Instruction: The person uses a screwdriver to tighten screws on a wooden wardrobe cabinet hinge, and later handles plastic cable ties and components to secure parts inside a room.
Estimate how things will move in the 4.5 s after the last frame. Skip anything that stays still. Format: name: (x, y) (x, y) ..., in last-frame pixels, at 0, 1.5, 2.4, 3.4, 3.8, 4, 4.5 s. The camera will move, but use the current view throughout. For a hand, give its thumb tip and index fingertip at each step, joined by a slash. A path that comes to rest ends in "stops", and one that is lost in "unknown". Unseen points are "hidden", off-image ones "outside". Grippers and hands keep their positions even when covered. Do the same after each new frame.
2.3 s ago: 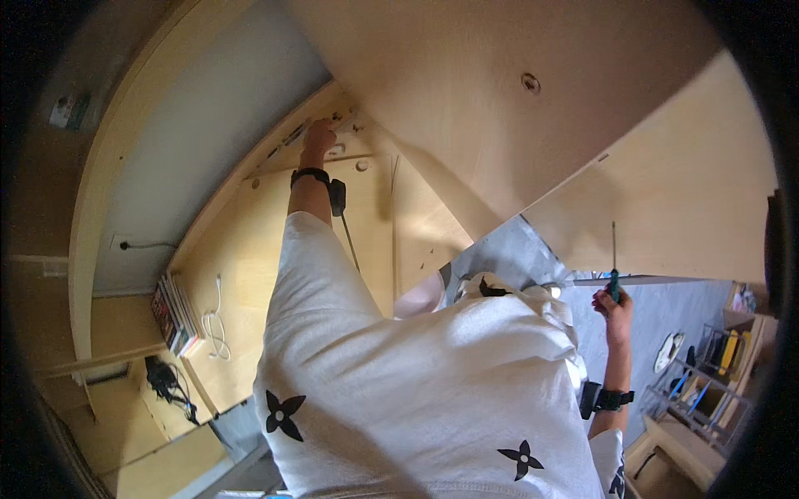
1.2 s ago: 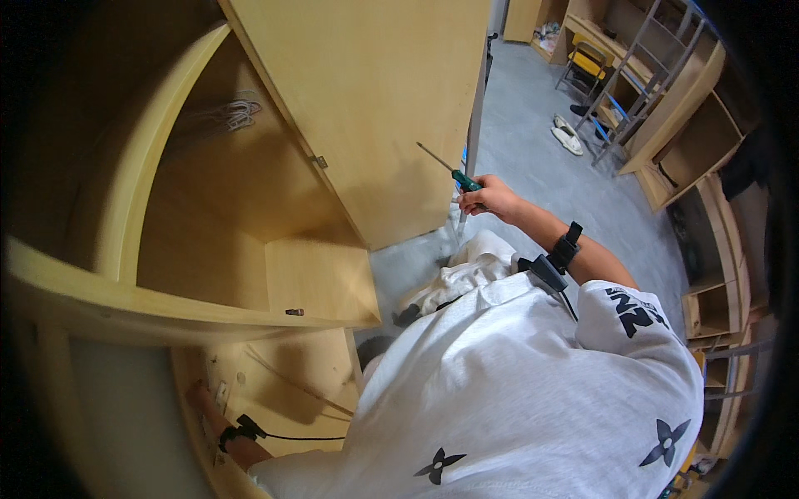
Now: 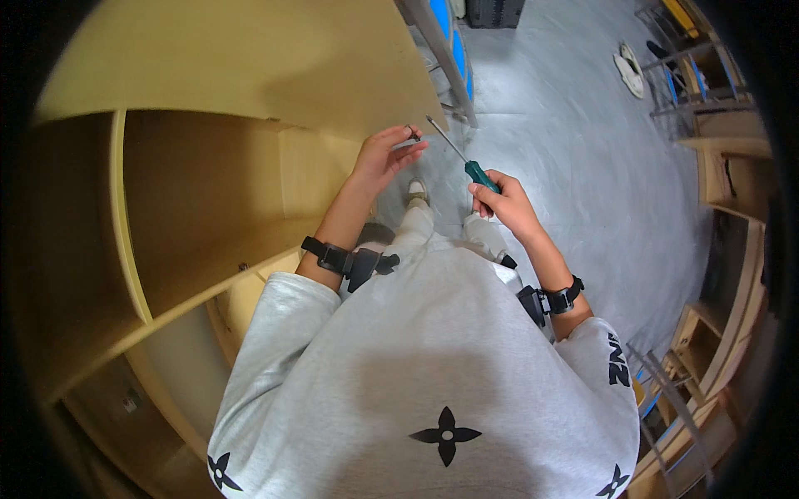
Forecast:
green-handled screwdriver: (471, 167) (472, 122) hidden (465, 97) (465, 90) (463, 83) (472, 84)
small metal latch fitting: (415, 133) (449, 63) (448, 62) (445, 43) (443, 37) (439, 32) (441, 30)
left hand: (407, 130)/(416, 130) (449, 70)/(454, 64) (447, 71)/(450, 64) (444, 51)/(446, 42) (443, 49)/(442, 37) (436, 44)/(436, 34) (430, 43)/(432, 34)
right hand: (473, 185)/(476, 192) (482, 134)/(467, 149) unknown

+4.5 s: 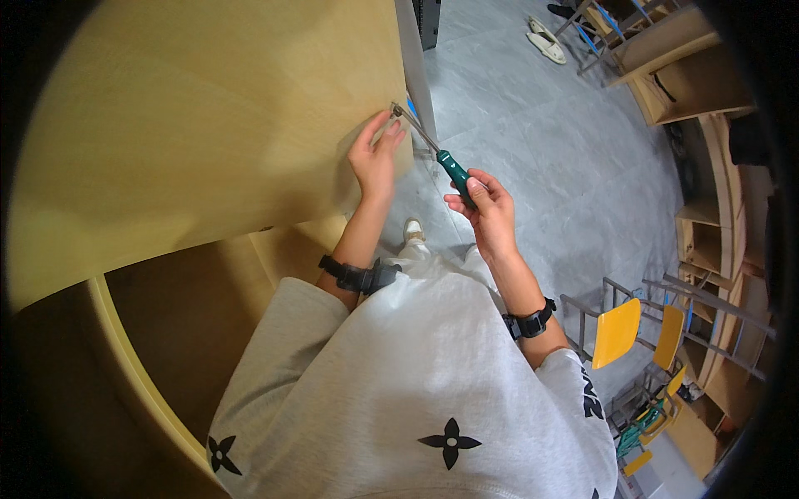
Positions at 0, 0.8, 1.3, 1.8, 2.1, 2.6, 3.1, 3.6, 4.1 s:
left hand: (391, 127)/(387, 114) (423, 141)/(432, 141) (418, 133)/(427, 135) (397, 120)/(408, 118) (388, 115)/(397, 112) (397, 116)/(401, 114) (397, 115)/(400, 113) stops
right hand: (473, 179)/(469, 171) (454, 196)/(461, 181) (458, 202)/(455, 191) (451, 182)/(452, 179) (463, 173)/(442, 184) unknown

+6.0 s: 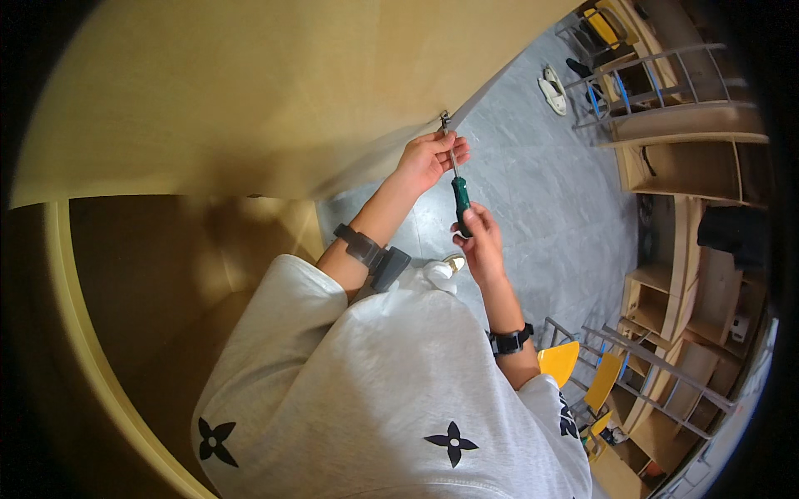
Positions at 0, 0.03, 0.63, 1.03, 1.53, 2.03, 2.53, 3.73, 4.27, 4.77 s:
left hand: (451, 131)/(457, 132) (450, 131)/(456, 133) (456, 139)/(463, 142) (464, 146)/(470, 151) (460, 136)/(465, 142) (460, 137)/(467, 139) (464, 141)/(468, 144) (461, 136)/(467, 138) (455, 131)/(462, 134) (454, 128)/(462, 131)
right hand: (476, 206)/(464, 205) (471, 208)/(465, 204) (479, 213)/(471, 209) (477, 210)/(476, 201) (464, 206)/(461, 198) (484, 213)/(470, 211) (483, 220)/(469, 221) (485, 197)/(461, 195) (473, 188)/(453, 188) (475, 190)/(450, 188)

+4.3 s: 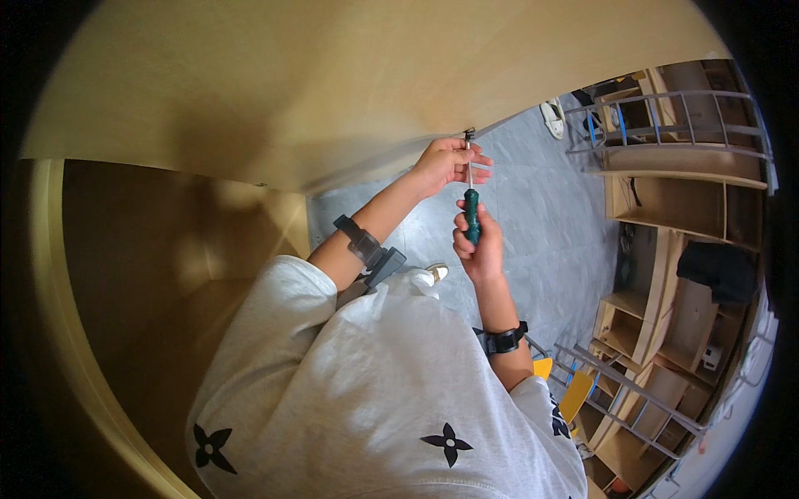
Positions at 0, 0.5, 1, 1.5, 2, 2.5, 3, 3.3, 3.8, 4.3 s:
green-handled screwdriver: (471, 193) (472, 193) (475, 197) (474, 198) (466, 195) (476, 197) (482, 194) (480, 193) (481, 198) (487, 193)
left hand: (471, 150)/(478, 153) (471, 147)/(478, 151) (470, 142)/(480, 144) (467, 145)/(475, 142) (465, 141)/(476, 138) (471, 135)/(482, 140) (474, 132)/(487, 138) (466, 133)/(476, 138) stops
right hand: (482, 206)/(462, 203) (484, 208)/(461, 203) (478, 208)/(470, 199) (467, 211)/(483, 201) (475, 206)/(453, 204) (482, 213)/(469, 208) (484, 212)/(479, 204) (479, 213)/(489, 198) (480, 218)/(488, 205) (485, 216)/(499, 197)

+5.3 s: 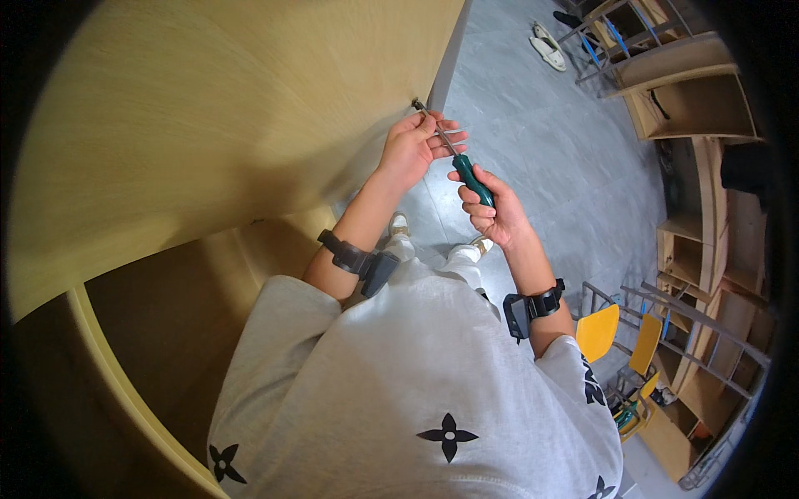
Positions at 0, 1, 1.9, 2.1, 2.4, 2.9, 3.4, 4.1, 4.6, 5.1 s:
green-handled screwdriver: (461, 161) (457, 160) (457, 159) (460, 160) (457, 158) (458, 157) (452, 159) (502, 175) (539, 223) (490, 272)
left hand: (432, 118)/(441, 121) (427, 110)/(436, 118) (434, 119)/(443, 126) (430, 111)/(443, 114) (425, 111)/(437, 116) (428, 109)/(441, 115) (428, 108)/(441, 115) (383, 137)/(386, 126) (383, 315)/(387, 321) (423, 383)/(427, 381)
right hand: (472, 174)/(456, 179) (459, 183)/(459, 163) (459, 180)/(452, 164) (469, 177)/(443, 178) (458, 185)/(463, 166) (452, 185)/(459, 161) (452, 190)/(463, 159) (484, 180)/(486, 160) (523, 212)/(519, 203) (482, 245)/(475, 236)

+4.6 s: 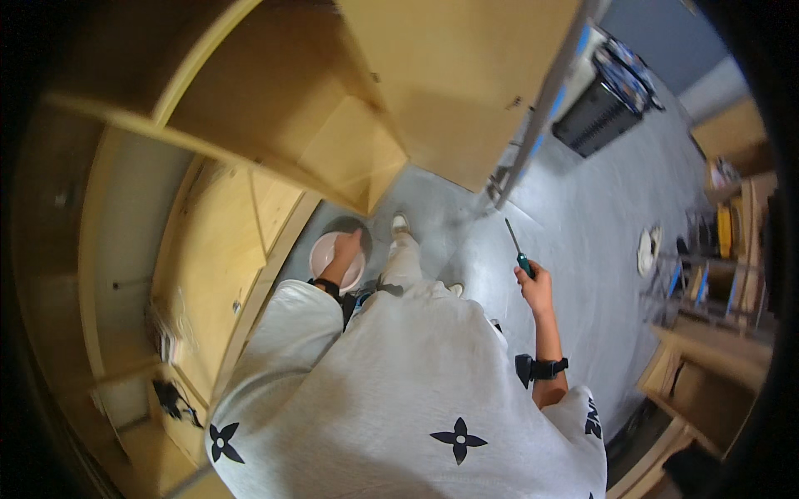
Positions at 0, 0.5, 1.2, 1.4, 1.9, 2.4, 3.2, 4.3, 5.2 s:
green-handled screwdriver: (522, 258) (459, 246) (439, 251) (436, 244) (391, 229) (293, 205) (209, 223) stops
white U-shaped cabinet handle: hidden hidden hidden hidden hidden hidden (264, 278) (252, 211) (248, 217)
left hand: (358, 230)/(354, 241) (317, 307)/(320, 310) (276, 272)/(279, 268) (241, 230)/(245, 229) (224, 160)/(221, 156) (226, 161)/(224, 156) (257, 289)/(259, 281) (257, 226)/(259, 215) (253, 233)/(253, 223)
right hand: (517, 264)/(521, 260) (469, 250)/(471, 244) (456, 257)/(458, 254) (456, 248)/(459, 249) (428, 239)/(435, 239) (343, 218)/(341, 206) (245, 229)/(242, 217) (257, 189)/(260, 199) (252, 195)/(256, 205)

